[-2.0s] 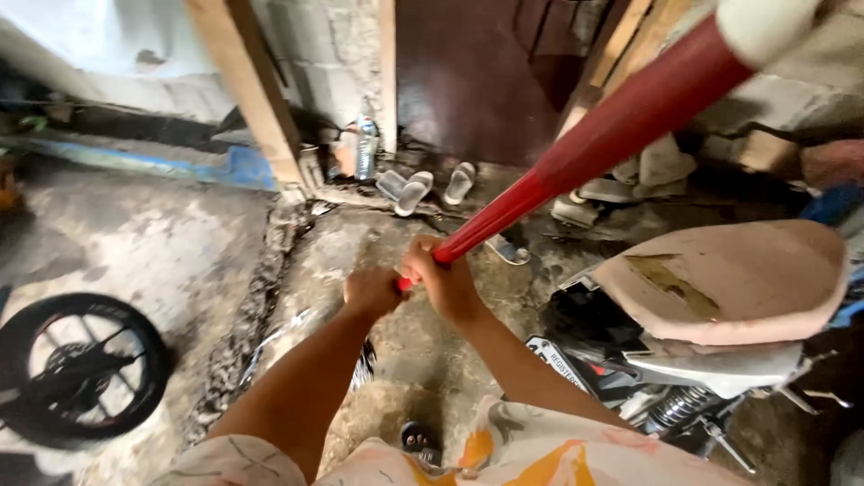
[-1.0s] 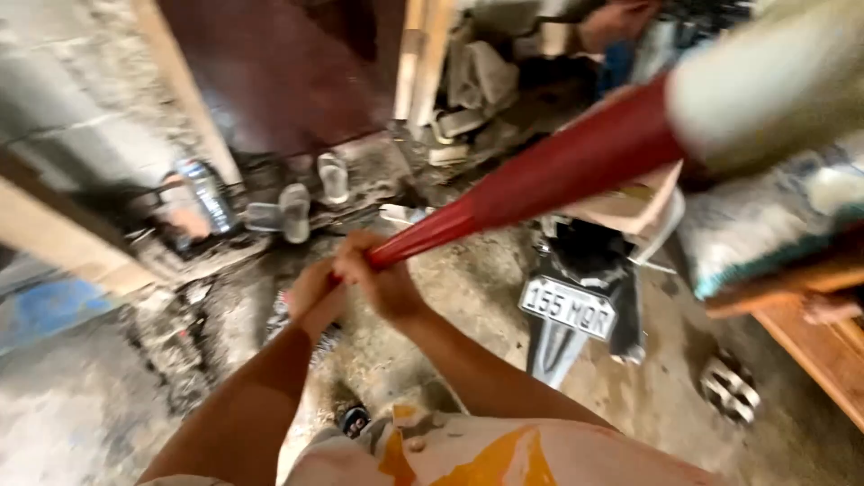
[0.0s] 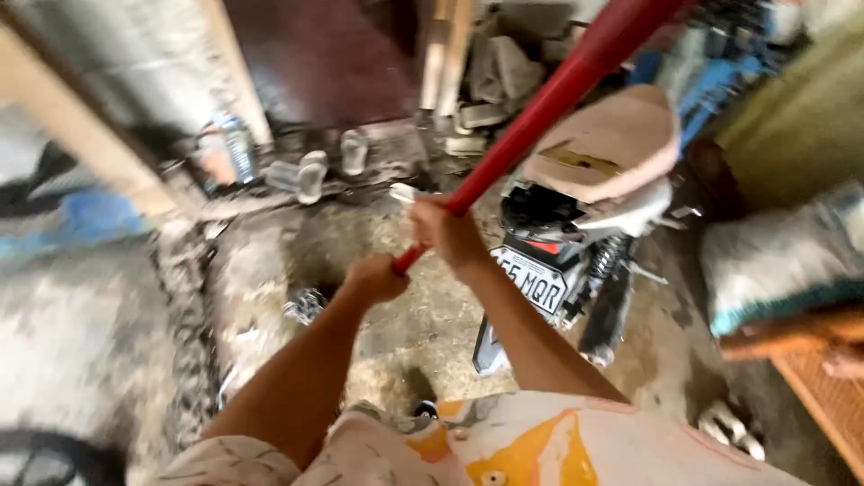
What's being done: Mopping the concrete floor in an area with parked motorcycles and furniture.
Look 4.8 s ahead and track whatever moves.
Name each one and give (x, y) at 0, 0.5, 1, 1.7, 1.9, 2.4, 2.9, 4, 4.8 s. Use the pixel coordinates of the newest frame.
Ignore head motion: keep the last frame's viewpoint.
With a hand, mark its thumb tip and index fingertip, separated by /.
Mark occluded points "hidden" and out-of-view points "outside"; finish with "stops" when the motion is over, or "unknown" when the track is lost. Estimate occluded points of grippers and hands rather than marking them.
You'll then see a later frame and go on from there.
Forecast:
red-handled string mop: (404, 262) (357, 321) (330, 265) (323, 243) (357, 250) (406, 233) (444, 247) (434, 148) (395, 222)
left hand: (407, 279)/(397, 275) (368, 344)/(361, 349) (336, 288)/(330, 286) (337, 236)/(328, 242) (358, 245)/(349, 250) (425, 250)/(409, 252) (458, 276)/(449, 278) (444, 164)/(437, 165) (415, 245)/(413, 236)
right hand: (414, 211)/(425, 228) (335, 275)/(354, 290) (321, 201)/(330, 218) (312, 227)/(325, 246) (320, 236)/(336, 251) (378, 167)/(388, 183) (414, 171)/(425, 187) (428, 86)/(428, 98) (355, 153)/(365, 157)

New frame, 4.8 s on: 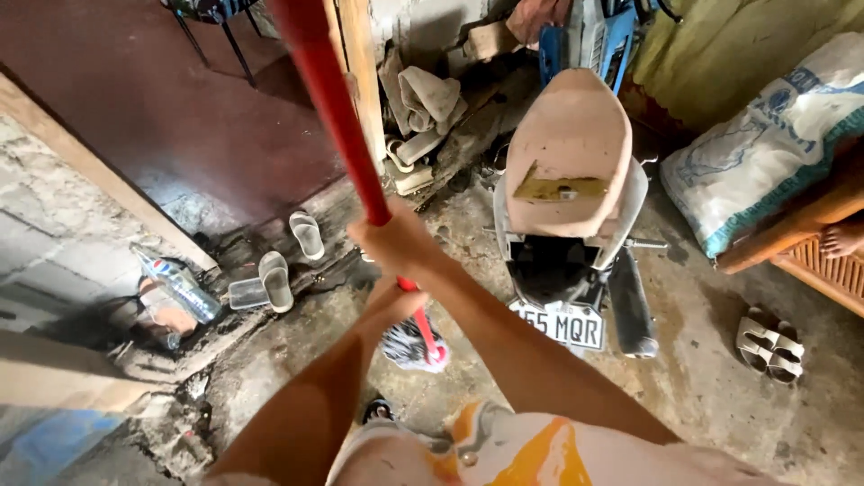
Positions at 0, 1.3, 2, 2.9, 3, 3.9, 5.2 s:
red-handled string mop: (406, 283) (434, 142) (412, 170) (426, 238) (428, 214) (438, 50) (222, 273)
left hand: (426, 293)/(418, 282) (466, 163)/(459, 163) (460, 213)/(456, 214) (453, 267)/(449, 266) (457, 238)/(452, 242) (469, 87)/(468, 87) (269, 280)/(256, 275)
right hand: (353, 235)/(368, 238) (400, 75)/(408, 95) (377, 124)/(388, 143) (362, 158)/(370, 180) (369, 127)/(384, 157) outside/(403, 13) (71, 185)/(127, 213)

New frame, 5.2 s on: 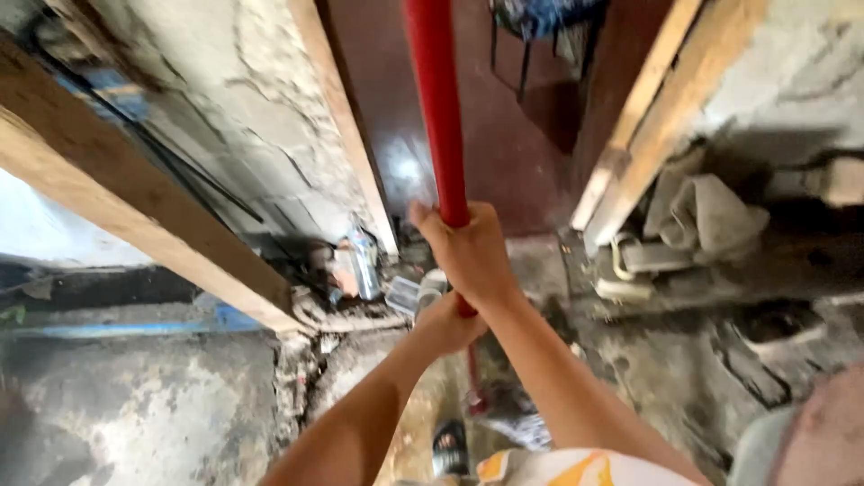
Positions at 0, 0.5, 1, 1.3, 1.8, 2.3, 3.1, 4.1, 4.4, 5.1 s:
red-handled string mop: (467, 306) (358, 372) (351, 438) (375, 460) outside outside outside (398, 457) outside outside
left hand: (491, 316)/(481, 297) (367, 388)/(361, 384) (368, 457)/(362, 455) (393, 478)/(387, 480) outside outside outside (397, 424)/(391, 416) (450, 476)/(439, 475) outside
right hand: (418, 202)/(439, 241) (328, 309)/(356, 328) (322, 389)/(346, 401) (345, 405)/(365, 417) outside outside (202, 434)/outside (453, 219)/(478, 271) (458, 258)/(478, 304) outside

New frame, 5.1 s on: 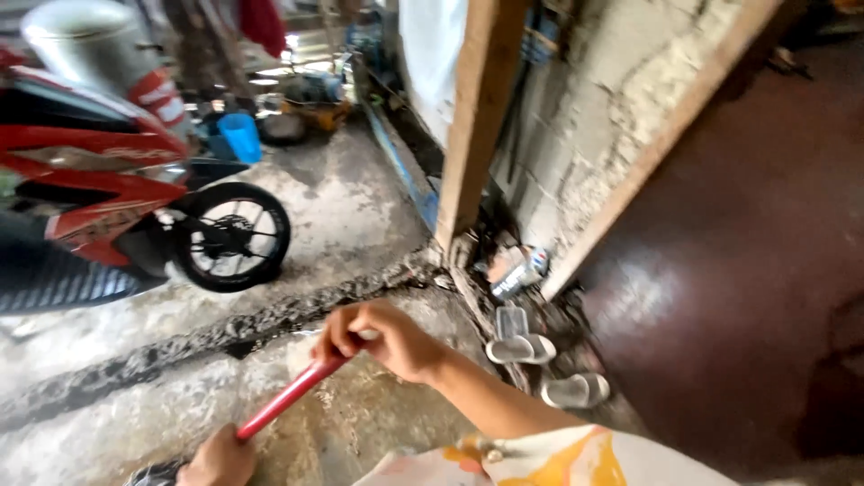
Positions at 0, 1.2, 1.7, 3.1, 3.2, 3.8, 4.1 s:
red-handled string mop: (254, 425) (561, 356) (654, 321) (516, 431) (518, 440) outside outside
left hand: (247, 438)/(240, 436) (524, 358)/(520, 359) (591, 307)/(587, 297) (516, 422)/(494, 405) (519, 422)/(500, 413) (481, 472)/(466, 477) outside
right hand: (352, 322)/(357, 354) outside/(852, 295) outside (600, 295)/(610, 332) (596, 296)/(608, 336) (515, 375)/(539, 400) (530, 430)/(556, 454)

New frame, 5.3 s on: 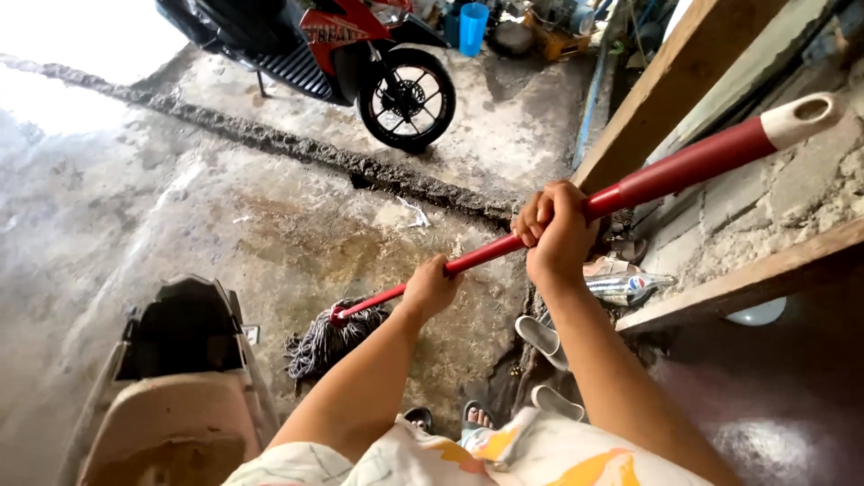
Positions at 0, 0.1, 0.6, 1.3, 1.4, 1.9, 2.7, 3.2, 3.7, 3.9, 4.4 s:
red-handled string mop: (458, 266) (452, 268) (405, 366) (418, 389) (425, 378) (436, 345) (413, 474) (381, 469) (409, 397) (441, 368) (429, 426)
left hand: (461, 275)/(452, 276) (459, 273)/(442, 278) (411, 364)/(397, 371) (431, 372)/(411, 373) (441, 356)/(420, 358) (451, 325)/(434, 331) (421, 454)/(418, 472) (390, 433)/(384, 420) (424, 359)/(421, 361) (441, 355)/(444, 369) (430, 433)/(420, 435)
right hand: (550, 184)/(554, 217) (536, 178)/(541, 215) (452, 256)/(465, 288) (526, 246)/(534, 289) (555, 226)/(551, 279) (519, 245)/(540, 285) (413, 370)/(423, 406) (399, 379)/(426, 425) (452, 347)/(469, 391) (500, 282)/(513, 317) (441, 325)/(458, 342)

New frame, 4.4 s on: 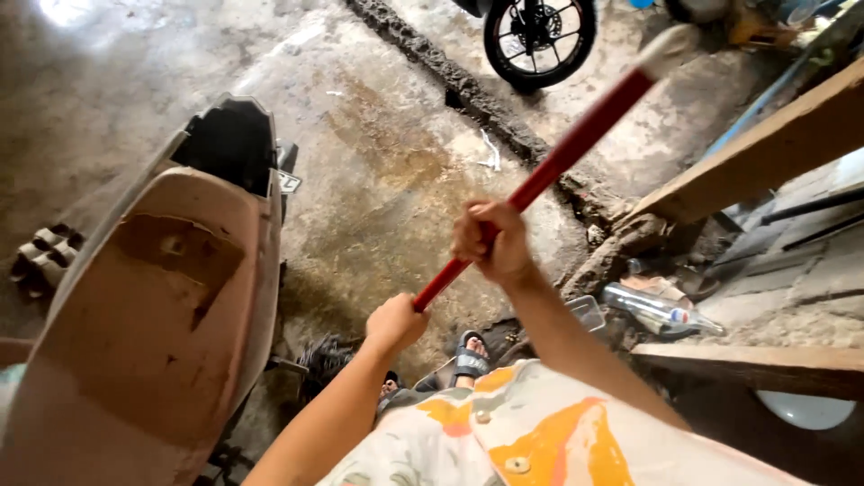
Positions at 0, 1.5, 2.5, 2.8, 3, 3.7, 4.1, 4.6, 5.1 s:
red-handled string mop: (425, 297) (447, 218) (398, 257) (441, 231) (470, 202) (505, 250) (479, 278) (482, 202) (446, 230)
left hand: (424, 312)/(414, 311) (462, 229)/(455, 222) (396, 274)/(385, 277) (437, 249)/(435, 245) (468, 213)/(467, 210) (501, 259)/(491, 259) (471, 290)/(463, 292) (477, 203)/(467, 213) (438, 269)/(429, 212)
right hand: (478, 205)/(486, 229) (485, 160)/(500, 185) (419, 170)/(428, 196) (482, 135)/(484, 168) (522, 125)/(530, 157) (563, 195)/(571, 227) (537, 212)/(549, 249) (575, 150)/(583, 191) (492, 211)/(486, 240)

